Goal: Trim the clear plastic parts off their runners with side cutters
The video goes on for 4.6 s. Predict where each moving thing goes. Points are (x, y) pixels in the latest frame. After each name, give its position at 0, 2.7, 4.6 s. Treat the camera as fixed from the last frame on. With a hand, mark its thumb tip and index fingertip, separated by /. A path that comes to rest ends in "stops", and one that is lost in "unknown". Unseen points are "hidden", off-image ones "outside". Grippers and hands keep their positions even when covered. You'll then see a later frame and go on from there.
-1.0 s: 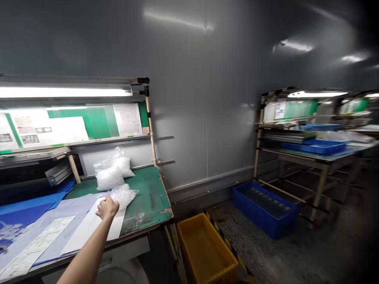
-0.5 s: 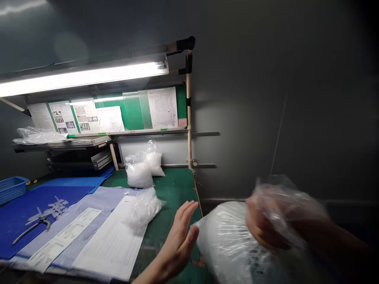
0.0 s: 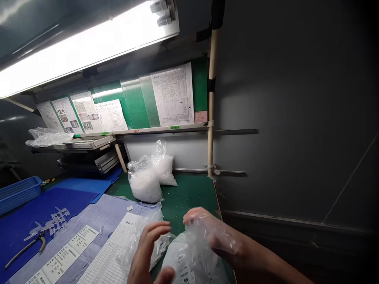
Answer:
large plastic bag of clear parts: (194, 259) (190, 248) (190, 248)
right hand: (205, 234)/(188, 223) (192, 233)/(187, 261) (190, 263)/(181, 262)

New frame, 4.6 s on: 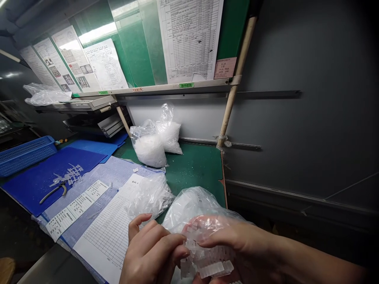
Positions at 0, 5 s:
large plastic bag of clear parts: (195, 217) (205, 176)
left hand: (179, 243)/(184, 243) (198, 193)/(195, 190)

